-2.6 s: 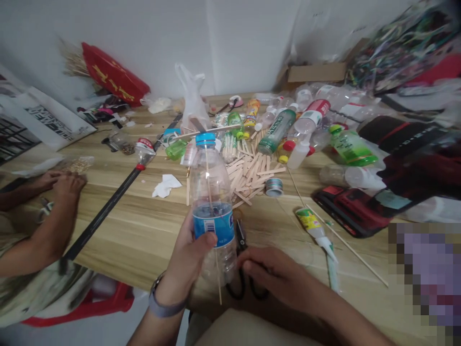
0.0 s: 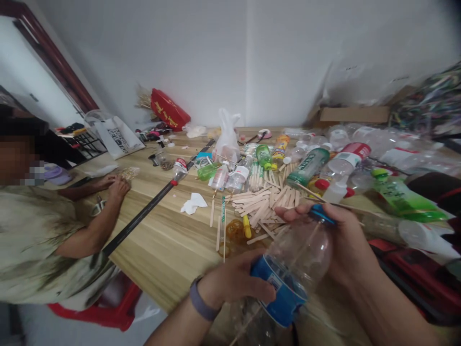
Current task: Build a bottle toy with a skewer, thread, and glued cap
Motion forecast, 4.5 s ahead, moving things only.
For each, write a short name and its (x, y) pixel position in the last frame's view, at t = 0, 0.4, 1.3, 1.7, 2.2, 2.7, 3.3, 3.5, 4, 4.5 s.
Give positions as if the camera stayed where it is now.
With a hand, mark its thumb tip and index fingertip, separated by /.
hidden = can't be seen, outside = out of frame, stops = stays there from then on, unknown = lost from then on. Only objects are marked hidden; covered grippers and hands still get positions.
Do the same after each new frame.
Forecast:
clear blue-label bottle toy with skewer and rotor: (285, 279) (296, 286) (286, 274) (294, 285) (299, 283) (264, 244) (264, 261) (265, 262) (264, 258) (281, 229)
left hand: (284, 301)/(295, 267) (280, 256)/(304, 277) (289, 319)/(281, 274) (275, 307)/(288, 314) (290, 310)/(292, 315) (239, 254)/(275, 280) (234, 271)/(266, 302) (231, 269)/(266, 303) (235, 271)/(270, 291) (288, 257)/(294, 259)
right hand: (314, 198)/(303, 211) (347, 201)/(327, 208) (315, 213)/(310, 216) (334, 217)/(326, 223) (325, 205)/(323, 221) (296, 286)/(271, 289) (332, 295)/(307, 303) (329, 296)/(306, 301) (323, 295)/(306, 294) (298, 313)/(296, 314)

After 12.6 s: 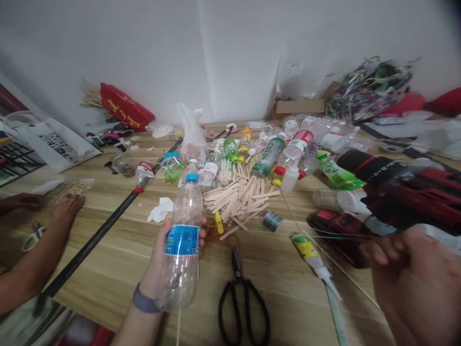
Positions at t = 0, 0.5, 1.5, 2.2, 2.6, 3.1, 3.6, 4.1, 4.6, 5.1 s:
clear blue-label bottle toy with skewer and rotor: (183, 240) (212, 253) (220, 262) (217, 262) (214, 262) (212, 242) (221, 232) (219, 240) (218, 247) (212, 249)
spool of multicolored thread: (272, 221) (264, 231) (249, 251) stops
left hand: (178, 218)/(201, 222) (205, 224)/(228, 233) (211, 234)/(234, 237) (207, 234)/(233, 239) (203, 237)/(232, 239) (201, 223)/(223, 225) (212, 215)/(219, 210) (212, 229)/(216, 211) (208, 234)/(217, 213) (202, 233)/(220, 212)
right hand: (370, 223)/(384, 254) (248, 240)/(237, 234) (270, 242)/(254, 241) (258, 243)/(250, 249) (281, 235)/(285, 254) (261, 246)/(260, 225) (243, 308)/(251, 326) (244, 308)/(246, 317) (250, 268)/(242, 264) (240, 231)/(232, 236)

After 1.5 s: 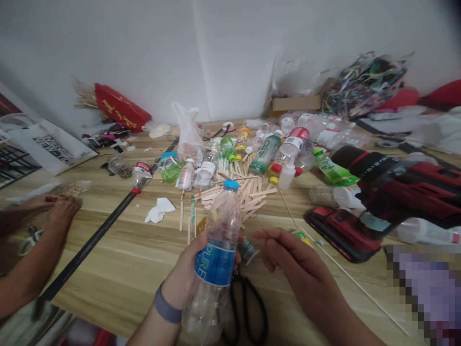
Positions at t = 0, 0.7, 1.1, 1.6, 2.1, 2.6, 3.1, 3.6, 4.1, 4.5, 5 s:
clear blue-label bottle toy with skewer and rotor: (215, 261) (213, 261) (210, 262) (208, 242) (217, 231) (215, 239) (214, 247) (207, 248) (203, 244) (210, 236) (212, 236)
spool of multicolored thread: (248, 251) (248, 251) (248, 251) (248, 251) (248, 251) (248, 251) (248, 251) (248, 251) (259, 237) (267, 226) (278, 217)
left hand: (206, 233)/(230, 236) (202, 234)/(229, 238) (198, 237)/(228, 238) (197, 223)/(219, 224) (208, 215)/(215, 209) (207, 229)/(212, 210) (202, 234)/(213, 212) (196, 233)/(215, 211) (191, 226)/(209, 214) (199, 218)/(213, 212) (202, 218)/(214, 213)
right hand: (265, 240)/(249, 239) (253, 242)/(245, 247) (276, 233)/(280, 252) (257, 244)/(256, 223) (240, 306)/(249, 324) (241, 307)/(243, 315) (247, 266)/(239, 262) (237, 230)/(229, 235) (243, 236)/(237, 227) (234, 296)/(229, 326) (236, 306)/(229, 330)

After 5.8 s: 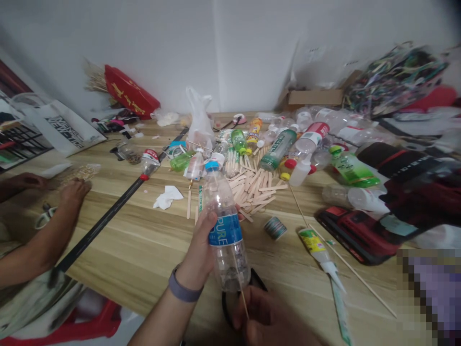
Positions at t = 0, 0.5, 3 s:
clear blue-label bottle toy with skewer and rotor: (225, 229) (223, 229) (213, 239)
spool of multicolored thread: (275, 229) (252, 252) (286, 272)
left hand: (219, 210)/(228, 205) (218, 210)/(227, 205) (204, 216)/(226, 215)
right hand: (244, 318)/(239, 317) (245, 303)/(237, 314) (274, 235)/(258, 233)

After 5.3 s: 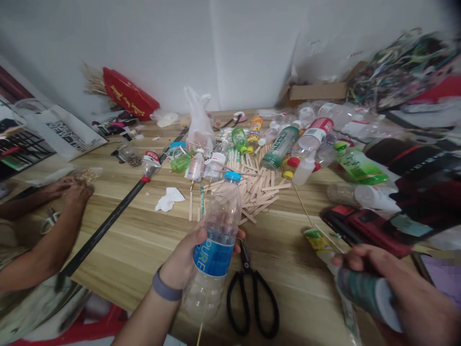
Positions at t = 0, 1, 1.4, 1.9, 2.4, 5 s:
clear blue-label bottle toy with skewer and rotor: (214, 251) (226, 256) (220, 256) (208, 247) (209, 244) (182, 228)
spool of multicolored thread: (367, 293) (281, 298) (295, 300) (392, 308) hidden hidden
left hand: (209, 230)/(232, 218) (217, 235)/(244, 225) (212, 232)/(238, 225) (200, 227)/(223, 223) (203, 222)/(223, 222) (176, 211)/(192, 211)
right hand: (367, 249)/(359, 268) (257, 252)/(245, 245) (277, 250)/(286, 278) (357, 251)/(376, 282) unknown

